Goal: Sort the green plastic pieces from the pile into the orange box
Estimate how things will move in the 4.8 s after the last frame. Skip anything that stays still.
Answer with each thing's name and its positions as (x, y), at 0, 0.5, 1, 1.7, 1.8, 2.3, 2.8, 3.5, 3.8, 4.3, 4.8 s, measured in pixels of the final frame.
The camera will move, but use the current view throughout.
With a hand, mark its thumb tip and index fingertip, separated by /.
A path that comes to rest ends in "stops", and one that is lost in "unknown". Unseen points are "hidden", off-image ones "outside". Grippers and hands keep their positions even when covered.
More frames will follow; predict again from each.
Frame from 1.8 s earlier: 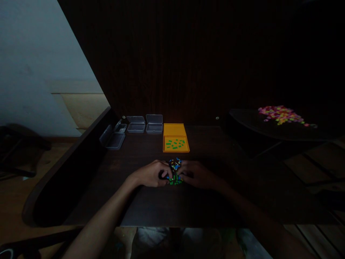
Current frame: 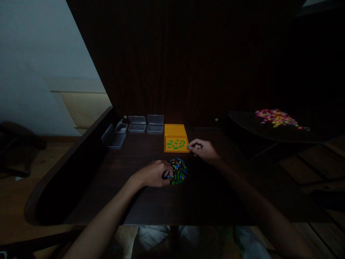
small green plastic piece: hidden hidden hidden hidden hidden (165, 163) (166, 159) (166, 156) (168, 146) (168, 143) hidden
left hand: (168, 180)/(170, 180) (167, 180)/(170, 180) (167, 180)/(170, 180) (167, 180)/(170, 180) (167, 179)/(169, 180) (163, 165)/(165, 164) (164, 160)/(166, 159) (166, 157)/(166, 157) (167, 147)/(167, 147) (167, 141)/(167, 140) (164, 139)/(168, 139)
right hand: (188, 148)/(188, 148) (187, 145)/(186, 146) (188, 147)/(186, 147) (187, 145)/(186, 146) (188, 144)/(186, 146) (175, 178)/(174, 178) (171, 178)/(170, 178) (180, 141)/(177, 141) (177, 140)/(174, 142) (177, 140)/(174, 143) (188, 143)/(183, 145)

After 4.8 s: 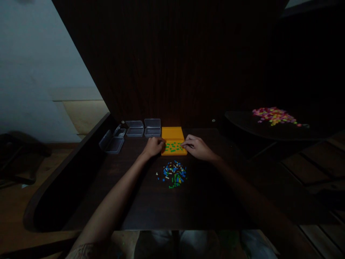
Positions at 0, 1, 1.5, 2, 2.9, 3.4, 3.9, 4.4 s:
small green plastic piece: hidden hidden hidden (182, 161) (183, 146) hidden hidden hidden
small green plastic piece: hidden hidden hidden hidden hidden (169, 168) (163, 159) (164, 159)
left hand: (162, 142)/(165, 142) (168, 183)/(172, 184) (168, 182)/(168, 183) (170, 180)/(168, 183) (168, 180)/(166, 183) (168, 172)/(169, 173) (161, 161)/(161, 160) (162, 161)/(162, 161)
right hand: (184, 145)/(180, 147) (182, 187)/(178, 186) (182, 182)/(180, 182) (184, 164)/(183, 164) (185, 148)/(184, 148) (185, 151)/(183, 152) (180, 180)/(175, 181) (178, 181)/(176, 183)

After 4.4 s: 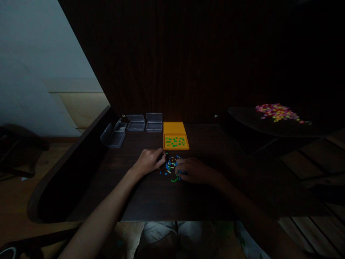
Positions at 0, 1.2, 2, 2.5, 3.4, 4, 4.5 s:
small green plastic piece: (167, 154) (171, 142) (170, 140) hidden hidden hidden hidden
small green plastic piece: hidden hidden hidden (181, 149) (181, 139) hidden hidden
left hand: (164, 156)/(164, 156) (170, 141)/(169, 142) (169, 142)/(168, 142) (166, 145)/(169, 144) (167, 160)/(171, 161) (173, 172)/(178, 172) (177, 174)/(177, 175)
right hand: (180, 175)/(178, 177) (177, 179)/(174, 177) (175, 179)/(173, 178) (184, 151)/(183, 153) (182, 140)/(180, 141) (183, 174)/(180, 172) (184, 173)/(183, 174)

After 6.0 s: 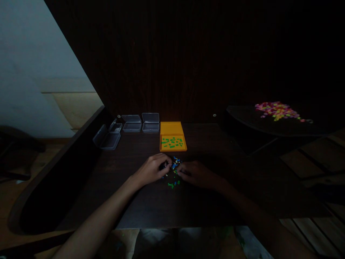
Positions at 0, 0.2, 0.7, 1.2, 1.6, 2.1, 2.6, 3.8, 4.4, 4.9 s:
small green plastic piece: (170, 165) (169, 160) (164, 149) (165, 144) (167, 141) hidden hidden hidden hidden hidden
small green plastic piece: hidden (179, 167) (182, 159) (183, 161) (182, 162) (181, 159) (184, 154) (173, 141) hidden hidden
left hand: (169, 166)/(171, 166) (168, 162)/(170, 163) (164, 150)/(165, 149) (165, 145)/(167, 143) (165, 144)/(169, 141) (164, 145)/(167, 141) (162, 145)/(166, 146) (167, 150)/(167, 145) (168, 154)/(168, 148) (169, 154)/(168, 147)
right hand: (179, 175)/(178, 176) (180, 170)/(180, 172) (183, 163)/(183, 160) (183, 164)/(183, 161) (184, 164)/(183, 161) (184, 163)/(182, 160) (184, 157)/(184, 155) (179, 141)/(172, 143) (182, 184)/(181, 181) (182, 183)/(180, 184)

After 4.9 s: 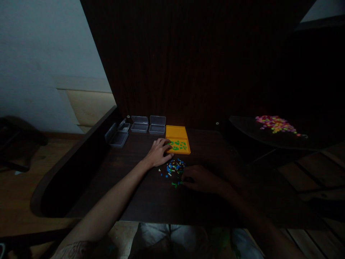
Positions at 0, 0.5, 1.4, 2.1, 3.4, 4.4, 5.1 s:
small green plastic piece: (182, 182) (184, 152) hidden hidden hidden hidden hidden
small green plastic piece: hidden hidden hidden hidden (184, 173) (185, 148) (181, 147)
left hand: (173, 155)/(172, 149) (173, 157)/(173, 150) (172, 156)/(173, 150) (175, 160)/(176, 158) (176, 187)/(179, 183) (179, 189)/(180, 187) (178, 187)/(180, 188)
right hand: (185, 183)/(183, 185) (184, 153)/(185, 155) (178, 155)/(177, 156) (180, 181)/(179, 182) (185, 174)/(185, 175) (188, 149)/(186, 149) (185, 148)/(182, 149)

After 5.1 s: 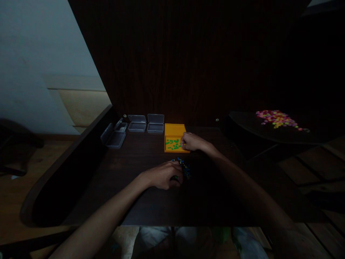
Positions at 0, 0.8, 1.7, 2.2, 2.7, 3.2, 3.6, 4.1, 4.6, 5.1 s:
small green plastic piece: hidden (178, 159) (176, 152) (171, 148) (170, 145) (169, 146) (169, 147) (175, 142) hidden hidden
left hand: (179, 187)/(181, 188) (179, 161)/(179, 162) (176, 154)/(176, 153) (172, 150)/(171, 145) (169, 147)/(167, 141) (170, 147)/(163, 137) (171, 148)/(164, 142) (173, 153)/(171, 151) (170, 184)/(170, 184) (175, 179)/(175, 182)
right hand: (185, 147)/(182, 148) (181, 156)/(181, 158) (180, 148)/(179, 149) (180, 142)/(179, 143) (183, 139)/(181, 140) (172, 147)/(169, 148) (172, 147)/(170, 149) (177, 144)/(175, 145) (186, 139)/(184, 141) (187, 140)/(185, 141)

